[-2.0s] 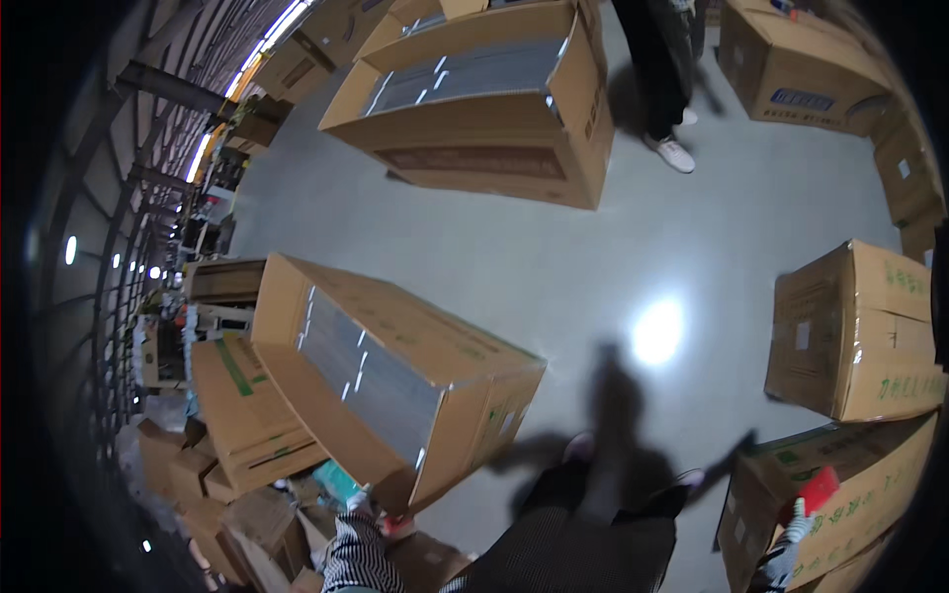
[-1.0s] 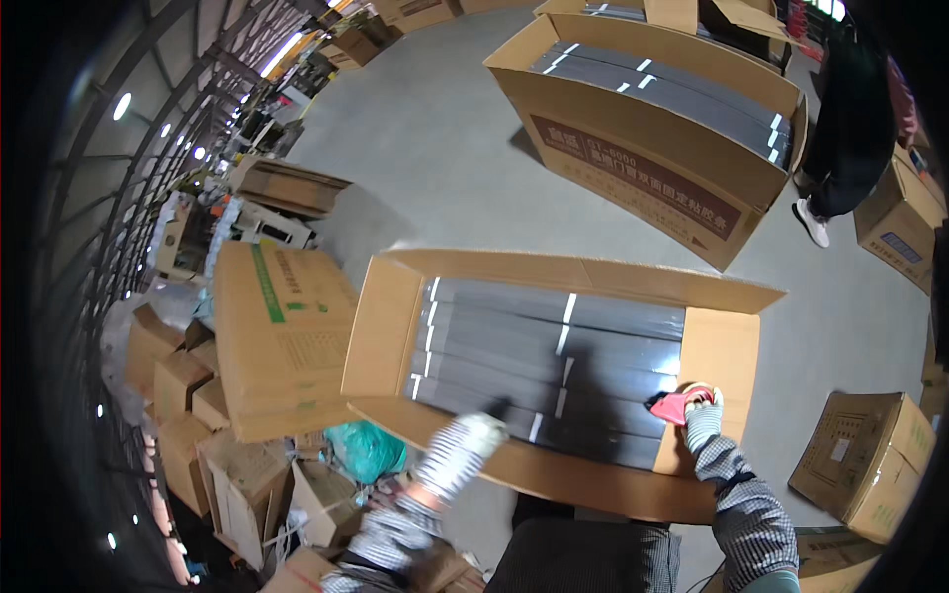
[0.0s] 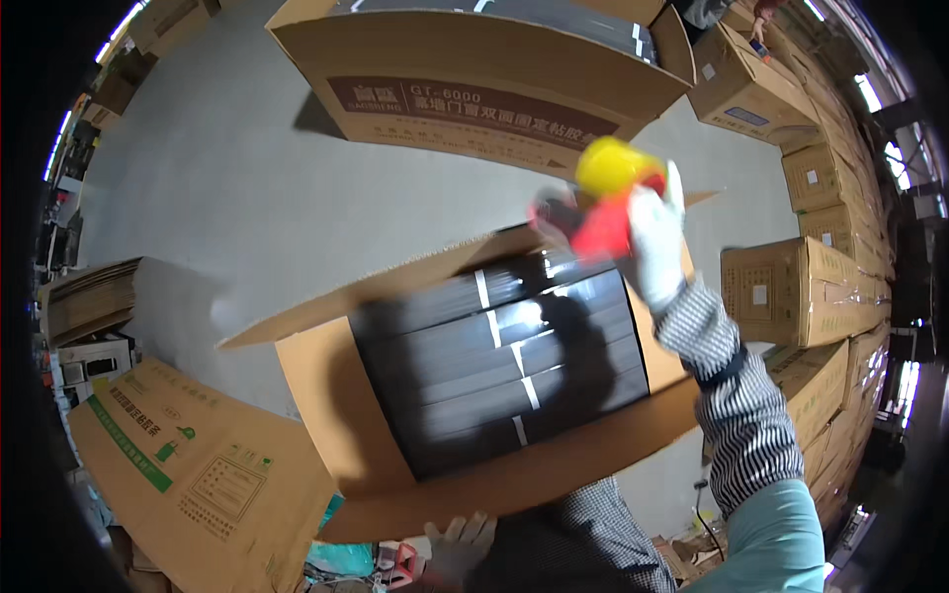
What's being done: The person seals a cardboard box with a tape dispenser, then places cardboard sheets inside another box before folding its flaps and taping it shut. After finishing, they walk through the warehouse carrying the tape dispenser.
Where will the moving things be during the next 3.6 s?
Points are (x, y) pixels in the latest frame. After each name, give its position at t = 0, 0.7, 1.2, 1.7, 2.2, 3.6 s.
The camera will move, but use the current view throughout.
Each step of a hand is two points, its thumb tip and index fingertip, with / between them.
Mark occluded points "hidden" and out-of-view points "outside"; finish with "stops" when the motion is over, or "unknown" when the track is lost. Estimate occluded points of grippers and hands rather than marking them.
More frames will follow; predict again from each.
red tape dispenser: (601, 205) (554, 371) (530, 382) (535, 384) (548, 425) (424, 400)
long cardboard box with green lettering: (489, 374) (495, 364) (513, 345) (513, 345) (509, 356) (462, 363)
left hand: (470, 518)/(452, 500) (492, 384)/(475, 357) (508, 358)/(518, 358) (479, 246)/(479, 244) (511, 418)/(489, 384) (294, 430)/(288, 424)
right hand: (611, 226)/(619, 208) (565, 390)/(566, 365) (530, 412)/(528, 388) (536, 395)/(542, 390) (554, 444)/(557, 434) (409, 431)/(422, 409)

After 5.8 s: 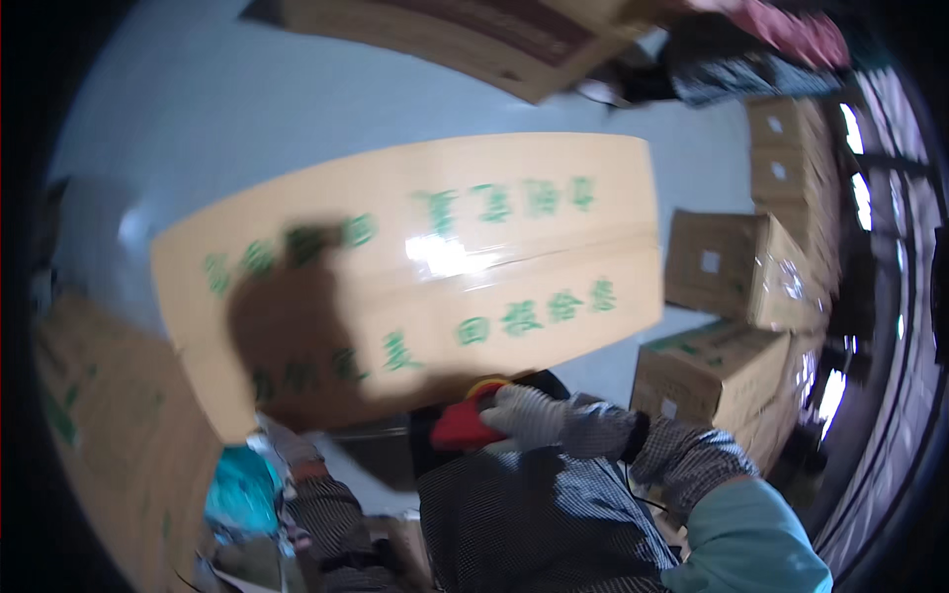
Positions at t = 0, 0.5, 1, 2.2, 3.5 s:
red tape dispenser: (472, 418) (647, 285) (570, 251) (256, 124) (501, 57)
long cardboard box with green lettering: (423, 274) (469, 263) (395, 284) (376, 276) (433, 262)
left hand: (264, 424)/(257, 406) (535, 344)/(539, 329) (238, 410)/(246, 403) (159, 240)/(156, 235) (214, 411)/(212, 405)
right hand: (495, 448)/(498, 422) (642, 293)/(654, 299) (613, 256)/(601, 246) (270, 108)/(271, 110) (503, 106)/(518, 91)

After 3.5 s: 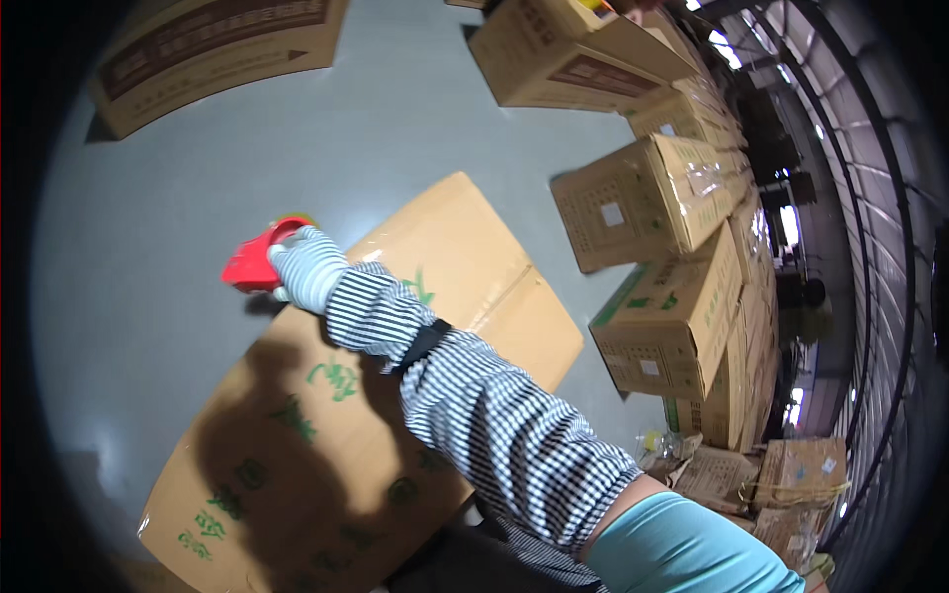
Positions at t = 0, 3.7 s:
red tape dispenser: (267, 255) outside
right hand: (298, 301)/(303, 273) outside

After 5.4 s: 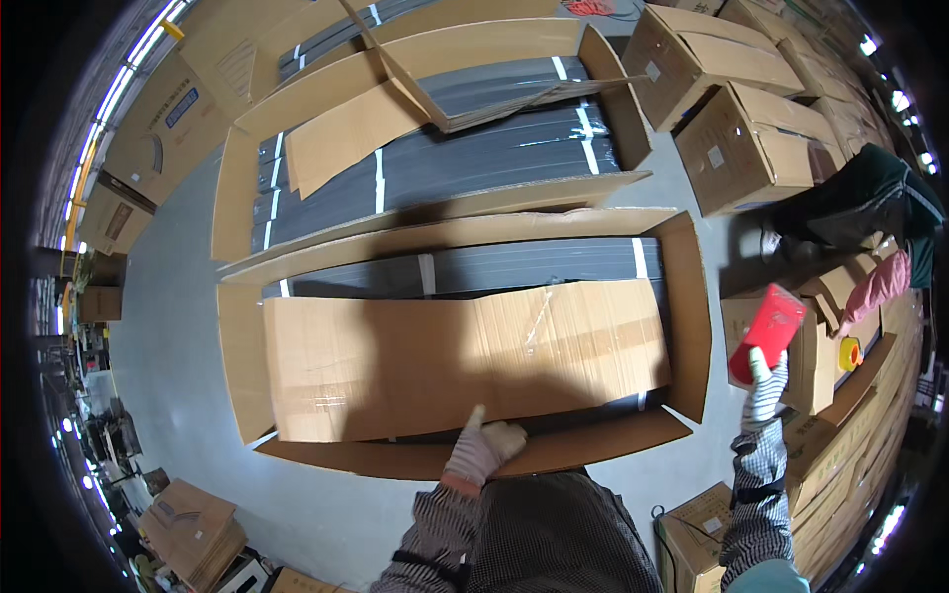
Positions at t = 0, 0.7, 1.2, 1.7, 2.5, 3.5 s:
red tape dispenser: (768, 334) (659, 299) (668, 306) (688, 424) (710, 454) (707, 441)
long cardboard box with maroon label: (463, 344) (426, 344) (428, 343) (445, 386) (488, 475) (493, 454)
long creased cardboard sheet: (467, 360) (446, 352) (455, 338) (455, 338) (507, 504) (502, 569)
left hand: (512, 448)/(520, 434) (538, 393)/(538, 352) (327, 457)/(328, 456) (344, 495)/(354, 490) (591, 526)/(604, 495) (428, 579)/(432, 574)
right hand: (757, 349)/(766, 334) (642, 325)/(659, 302) (657, 330)/(677, 317) (664, 450)/(695, 432) (703, 472)/(704, 459) (683, 460)/(707, 443)

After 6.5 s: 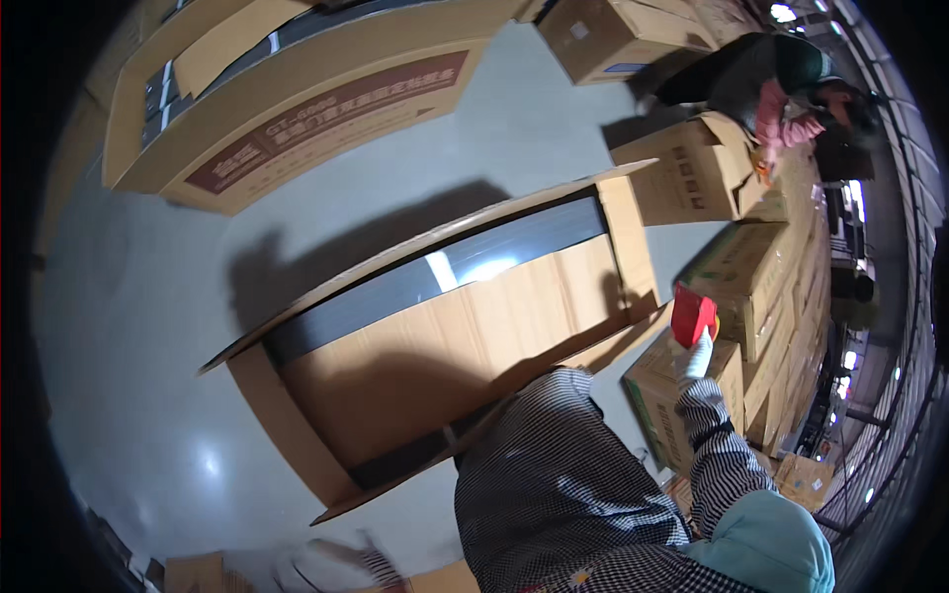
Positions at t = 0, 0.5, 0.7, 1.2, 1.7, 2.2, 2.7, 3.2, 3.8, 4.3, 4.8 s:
red tape dispenser: (692, 317) (657, 176) (571, 162) (540, 271) (481, 315) (479, 318) (481, 307) (498, 290) (486, 304) (553, 428) (531, 457)
long cardboard box with maroon label: (445, 341) (445, 341) (432, 344) (453, 319) (457, 303) (457, 303) (457, 303) (457, 303) (447, 320) (468, 334) (445, 332)
left hand: (364, 513)/(316, 518) (285, 364)/(239, 353) (283, 318)/(275, 317) (430, 326)/(395, 278) (419, 295)/(430, 296) (456, 299)/(453, 311) (464, 302)/(468, 278) (431, 199)/(425, 205) (482, 357)/(448, 333) (470, 351)/(445, 325) (447, 398)/(455, 392)
right hand: (687, 319)/(688, 308) (646, 203)/(656, 171) (615, 164)/(615, 150) (564, 283)/(561, 266) (487, 333)/(471, 311) (500, 318)/(482, 313) (495, 332)/(485, 315) (497, 300)/(498, 293) (495, 312)/(496, 307) (548, 438)/(545, 426) (541, 457)/(535, 449)

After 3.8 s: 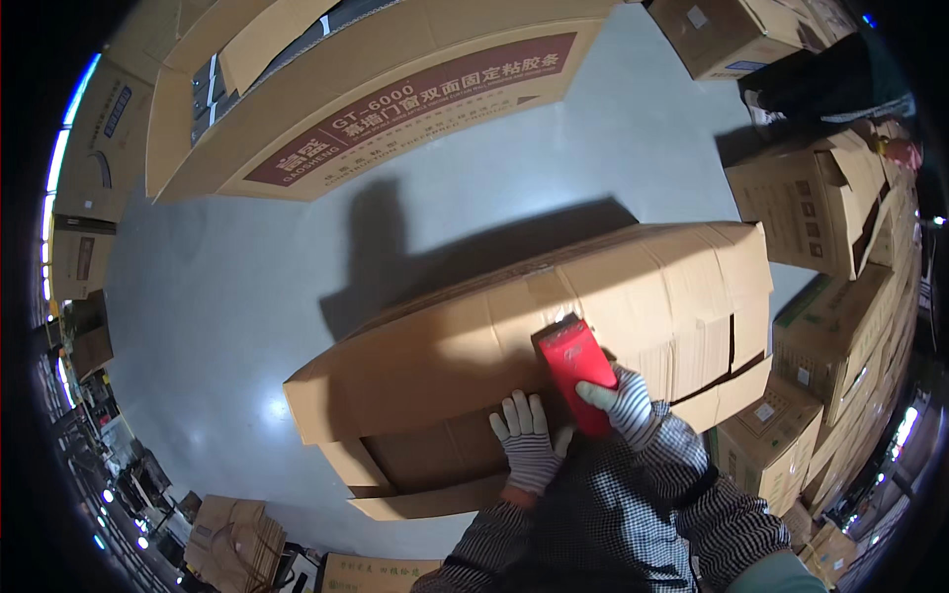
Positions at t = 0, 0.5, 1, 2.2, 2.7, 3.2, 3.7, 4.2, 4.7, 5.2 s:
red tape dispenser: (575, 371) (618, 495) (589, 512) (404, 426) (748, 322) (782, 282) (659, 460) (465, 486) (675, 424) (792, 338)
long cardboard box with maroon label: (534, 356) (556, 365) (533, 354) (533, 354) (563, 350) (598, 348) (510, 411) (486, 383) (583, 377) (612, 358)
left hand: (561, 419)/(529, 390) (551, 406)/(527, 378) (515, 457)/(525, 447) (301, 420)/(283, 410) (676, 327)/(653, 290) (769, 310)/(768, 293) (612, 454)/(635, 432) (341, 457)/(336, 452) (615, 424)/(594, 400) (759, 352)/(755, 342)
right hand: (583, 386)/(586, 373) (609, 506)/(611, 489) (598, 516)/(595, 504) (399, 449)/(420, 417) (749, 348)/(744, 310) (775, 297)/(780, 288) (677, 490)/(681, 458) (461, 501)/(483, 469) (680, 451)/(689, 419) (789, 355)/(791, 342)

